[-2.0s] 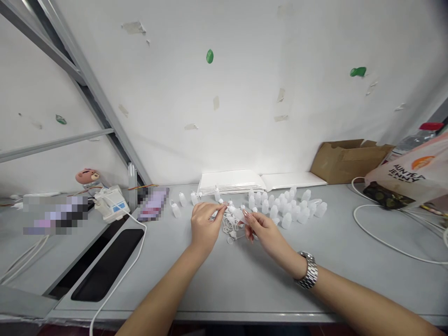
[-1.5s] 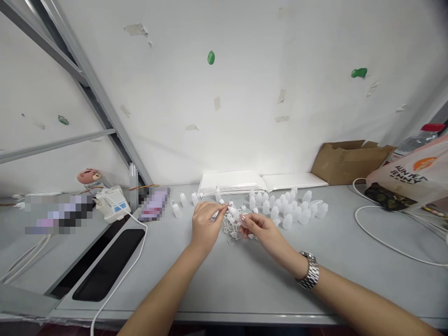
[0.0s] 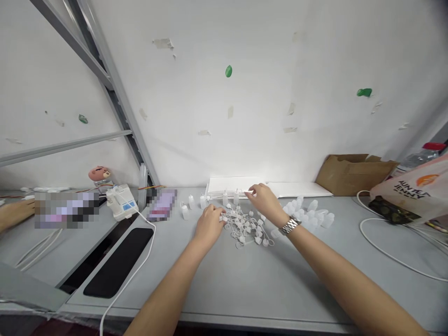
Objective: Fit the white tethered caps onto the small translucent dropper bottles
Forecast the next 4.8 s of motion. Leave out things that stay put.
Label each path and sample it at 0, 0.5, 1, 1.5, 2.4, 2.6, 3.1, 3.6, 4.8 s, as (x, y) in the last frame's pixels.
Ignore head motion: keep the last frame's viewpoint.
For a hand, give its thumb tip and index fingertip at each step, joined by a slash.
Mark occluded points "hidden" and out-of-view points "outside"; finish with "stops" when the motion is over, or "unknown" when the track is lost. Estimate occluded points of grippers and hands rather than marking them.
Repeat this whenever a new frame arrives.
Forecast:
translucent dropper bottle: hidden hidden hidden (264, 201) (253, 207) (250, 208) stops
white tethered cap: hidden hidden hidden (242, 224) (233, 206) (235, 209) (238, 210) (240, 211) (242, 209)
left hand: (223, 221)/(225, 214) (226, 215)/(230, 214) (239, 220)/(243, 219) (241, 226)/(245, 229) (235, 206)/(231, 207) (238, 208)/(236, 209) (239, 208)/(241, 207) (239, 207)/(238, 204) (238, 206)/(238, 205)
right hand: (247, 192)/(249, 192) (267, 208)/(264, 210) (266, 212)/(266, 216) (265, 203)/(262, 195) (262, 205)/(262, 208) (259, 211)/(259, 210) (255, 214)/(256, 214) stops

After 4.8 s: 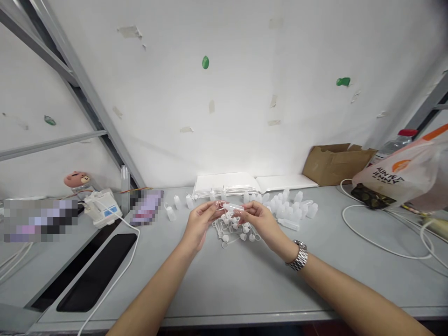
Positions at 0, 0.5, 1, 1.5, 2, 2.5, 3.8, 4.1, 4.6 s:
white tethered cap: (225, 206) (226, 208) (226, 209) (226, 211) (225, 209) (198, 210) hidden hidden hidden
left hand: (220, 203)/(222, 202) (226, 209)/(226, 204) (224, 206)/(227, 203) (225, 207)/(228, 208) (233, 212)/(235, 205) (201, 211)/(200, 208) (204, 224)/(217, 224) (207, 221)/(216, 218) (208, 216)/(214, 216)
right hand: (237, 210)/(242, 210) (236, 213)/(241, 212) (234, 217)/(240, 215) (234, 216)/(239, 217) (238, 216)/(235, 220) (243, 206)/(245, 213) stops

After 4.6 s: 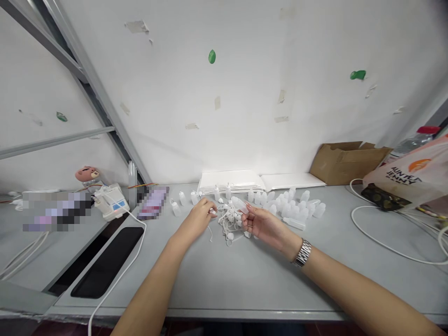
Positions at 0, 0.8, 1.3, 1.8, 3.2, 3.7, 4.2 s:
white tethered cap: (213, 212) (222, 199) (230, 206) stops
left hand: (212, 212)/(219, 213) (219, 196)/(221, 197) (228, 202)/(229, 201) (230, 205)/(229, 201) (231, 206)/(229, 203) stops
right hand: (246, 205)/(247, 212) (243, 211)/(244, 219) (243, 211)/(243, 216) (247, 202)/(245, 221) (243, 207)/(245, 219) (242, 209)/(243, 207) (246, 215)/(243, 208)

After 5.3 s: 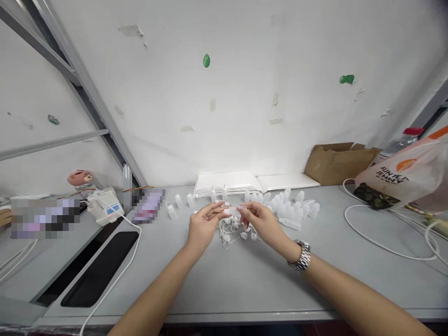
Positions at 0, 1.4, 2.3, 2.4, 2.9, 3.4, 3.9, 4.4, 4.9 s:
left hand: (226, 211)/(224, 202) (219, 204)/(222, 198) (225, 208)/(220, 198) (225, 209)/(221, 199) (224, 209)/(221, 201) (225, 209)/(222, 203) (226, 211)/(224, 203) (226, 213)/(225, 204) (225, 209)/(223, 198)
right hand: (239, 207)/(240, 212) (247, 199)/(250, 213) (250, 203)/(250, 212) (249, 203)/(250, 212) (249, 204)/(250, 212) (246, 205)/(248, 211) (246, 204)/(250, 213) (244, 207)/(248, 215) (247, 203)/(248, 210)

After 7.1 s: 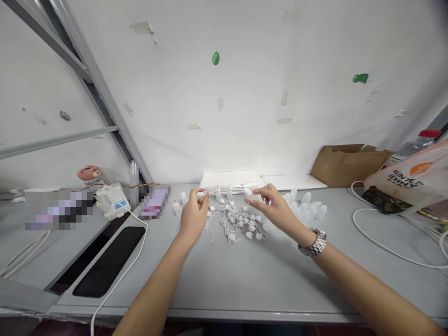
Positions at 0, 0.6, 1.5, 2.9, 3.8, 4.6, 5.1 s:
translucent dropper bottle: (252, 196) (238, 189) (236, 193) (251, 202) stops
translucent dropper bottle: hidden hidden hidden (256, 197) (249, 209) (238, 208) (238, 214)
white tethered cap: hidden hidden hidden (214, 209) (221, 202) (226, 203) (229, 208)
left hand: (208, 194)/(206, 192) (199, 204)/(196, 210) (203, 216)/(201, 215) (217, 210)/(213, 207) (222, 205)/(221, 207) (225, 202)/(222, 207) (231, 202)/(228, 208)
right hand: (248, 200)/(251, 197) (239, 192)/(238, 187) (235, 196)/(240, 192) (259, 191)/(264, 196) (252, 199)/(250, 204) (240, 216)/(239, 222) (237, 219)/(235, 223)

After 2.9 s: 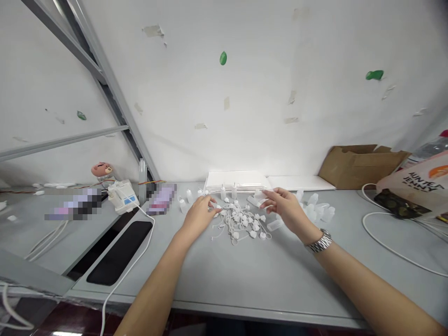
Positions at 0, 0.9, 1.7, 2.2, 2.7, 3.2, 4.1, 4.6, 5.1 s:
translucent dropper bottle: (260, 197) (254, 208) (243, 207) (242, 213) (244, 213) (244, 211) (248, 213) (244, 217) (244, 216)
white tethered cap: (218, 207) (226, 201) (231, 201) (234, 206) (237, 207) (238, 206) (241, 207) (238, 212) (238, 213)
left hand: (222, 208)/(217, 205) (227, 203)/(225, 205) (230, 201)/(227, 205) (235, 201)/(233, 206) (239, 209)/(236, 201) (237, 203)/(238, 200) (240, 207)/(243, 205) (242, 207)/(248, 209) (239, 206)/(242, 206)
right hand: (264, 191)/(269, 196) (257, 199)/(255, 204) (245, 215)/(243, 221) (242, 218)/(240, 222) (243, 217)/(245, 225) (244, 217)/(243, 219) (245, 218)/(245, 217) (242, 220)/(247, 232) (241, 219)/(244, 224)

